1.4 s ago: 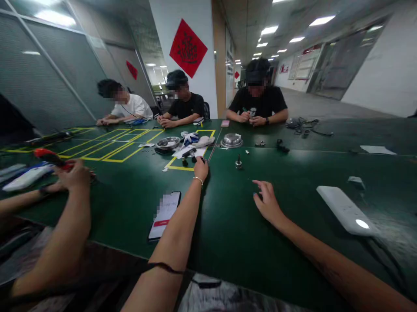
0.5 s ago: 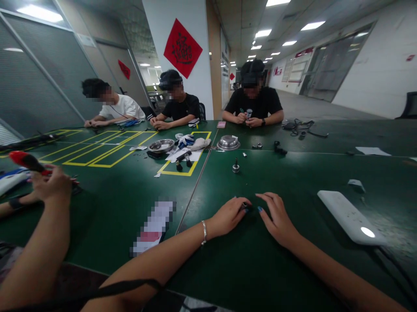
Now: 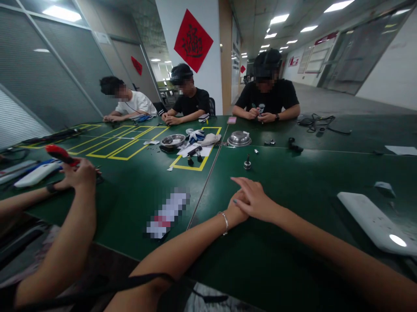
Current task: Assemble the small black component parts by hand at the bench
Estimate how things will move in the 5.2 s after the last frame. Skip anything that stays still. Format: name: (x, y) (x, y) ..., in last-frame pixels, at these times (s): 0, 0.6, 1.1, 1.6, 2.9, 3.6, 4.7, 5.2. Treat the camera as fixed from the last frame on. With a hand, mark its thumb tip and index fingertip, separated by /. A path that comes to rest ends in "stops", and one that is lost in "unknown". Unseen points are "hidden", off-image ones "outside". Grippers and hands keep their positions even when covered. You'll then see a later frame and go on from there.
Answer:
small black knob-shaped part: (254, 194) (256, 187) hidden hidden (250, 197) (252, 202) (254, 219) (201, 168)
left hand: (256, 202)/(254, 195) (260, 191)/(259, 185) unknown
right hand: (238, 199)/(233, 179) (178, 223)/(176, 181) (172, 220)/(169, 180) (214, 173)/(214, 151) (258, 195)/(256, 193) (261, 200)/(258, 198) (280, 188)/(277, 184) (273, 189)/(267, 186)

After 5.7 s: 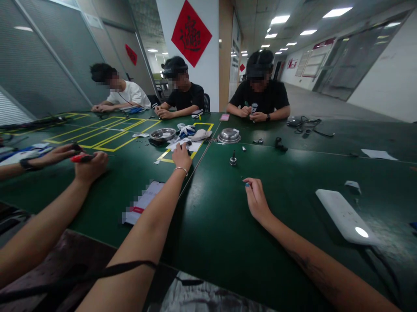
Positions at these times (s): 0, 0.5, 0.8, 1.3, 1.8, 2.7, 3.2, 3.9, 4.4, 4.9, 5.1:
small black knob-shaped part: hidden hidden hidden hidden (182, 157) (208, 174) (226, 186) (226, 188) (229, 194) stops
left hand: (187, 155)/(186, 144) (180, 158)/(177, 150) (178, 159)/(180, 153) (178, 157)/(180, 153) (182, 164)/(185, 161) (247, 200)/(244, 176) (228, 195)/(233, 178) (231, 195)/(232, 187) (236, 202)/(234, 194) (234, 203)/(233, 174) (235, 201)/(234, 173)
right hand: (248, 186)/(244, 183) (250, 186)/(246, 183) (252, 187)/(249, 185) (254, 188)/(251, 187) (249, 190)/(249, 187) (254, 187)/(252, 179) (238, 199)/(234, 190) (251, 186)/(249, 183) (237, 194)/(232, 193) (232, 198)/(234, 197) (232, 196)/(237, 197)

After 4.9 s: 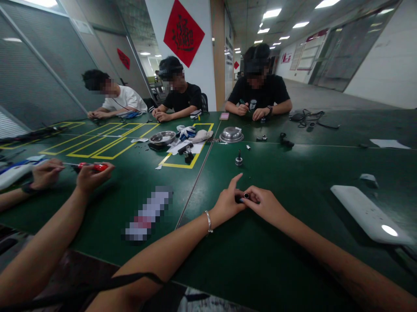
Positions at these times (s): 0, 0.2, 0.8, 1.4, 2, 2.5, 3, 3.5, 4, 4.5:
small black knob-shaped part: (240, 198) (241, 198) (224, 198) (176, 160) stops
left hand: (246, 206)/(242, 175) (247, 204)/(244, 174) (225, 204)/(229, 201) (178, 159)/(175, 154) (189, 147)/(183, 148) (194, 151)/(193, 151) (198, 152)/(197, 153) (205, 153)/(203, 152) (206, 157)/(204, 152) (206, 161)/(205, 156)
right hand: (244, 200)/(246, 200) (244, 198)/(248, 199) (256, 189)/(255, 182) (254, 189)/(249, 183) (254, 188)/(248, 183) (251, 190)/(245, 184) (249, 192)/(244, 186) (248, 193)/(243, 187) stops

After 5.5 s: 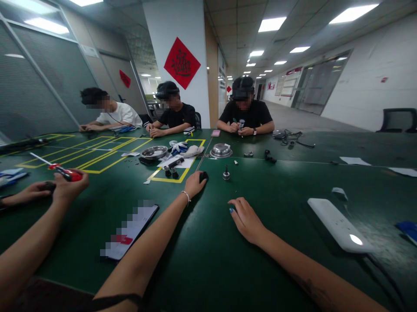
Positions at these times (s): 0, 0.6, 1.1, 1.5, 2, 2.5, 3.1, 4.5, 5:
small black knob-shaped part: (204, 176) (233, 201) (230, 209) (227, 212) (229, 209) (229, 206) (229, 206) (213, 184) (197, 175)
left hand: (204, 180)/(203, 173) (236, 205)/(244, 195) (228, 220)/(232, 192) (221, 194)/(221, 187) (227, 209)/(237, 201) (230, 210)/(235, 203) (231, 211)/(232, 199) (214, 189)/(218, 184) (185, 166)/(185, 160)
right hand: (232, 210)/(228, 204) (237, 206)/(233, 197) (233, 216)/(226, 205) (229, 222)/(225, 215) (230, 219)/(229, 218) (240, 200)/(238, 200) (236, 203)/(236, 198) (245, 198)/(244, 195) (242, 198)/(238, 197)

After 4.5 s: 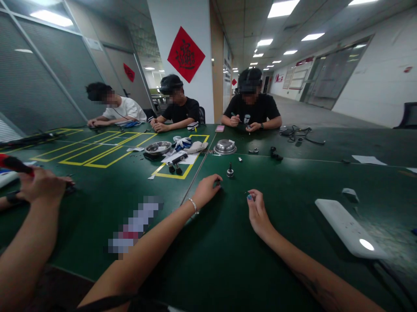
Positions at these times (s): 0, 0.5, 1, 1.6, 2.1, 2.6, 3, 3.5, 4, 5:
small black knob-shaped part: (179, 171) hidden hidden (193, 170) (209, 182) (233, 204) (229, 202) (231, 196) (232, 205) (235, 204)
small black knob-shaped part: (217, 182) (200, 172) (187, 163) stops
left hand: (217, 186)/(221, 181) (189, 162)/(189, 156) (182, 168)/(182, 162) (194, 171)/(192, 171) (211, 184)/(209, 181) (228, 207)/(233, 190) (226, 202)/(228, 197) (228, 198)/(234, 194) (233, 212)/(237, 192) (233, 210)/(241, 193)
right hand: (250, 197)/(248, 193) (246, 197)/(242, 196) (245, 199)/(241, 196) (234, 210)/(229, 208) (234, 210)/(229, 203) (240, 210)/(234, 198) (238, 206)/(236, 205) (243, 199)/(242, 196) (238, 206)/(232, 201) (237, 205)/(243, 194)

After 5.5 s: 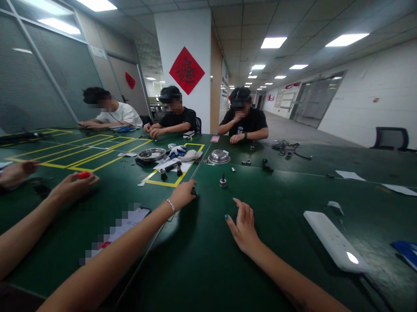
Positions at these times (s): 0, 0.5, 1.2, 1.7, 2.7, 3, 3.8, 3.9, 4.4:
small black knob-shaped part: (194, 191) (176, 172) (176, 178) stops
small black knob-shaped part: (164, 176) (165, 177) (168, 178) (164, 184) hidden hidden (221, 215) (223, 215) (215, 211)
left hand: (193, 196)/(196, 186) (178, 175)/(176, 165) (167, 174)/(164, 173) (166, 187)/(167, 185) (203, 201)/(203, 201) (209, 205)/(210, 202) (217, 223)/(225, 206) (217, 224)/(226, 206) (215, 214)/(218, 199)
right hand: (228, 216)/(233, 200) (225, 218)/(232, 200) (222, 221)/(227, 204) (222, 221)/(225, 207) (222, 222)/(225, 210) (223, 221)/(225, 209) (230, 223)/(224, 214) stops

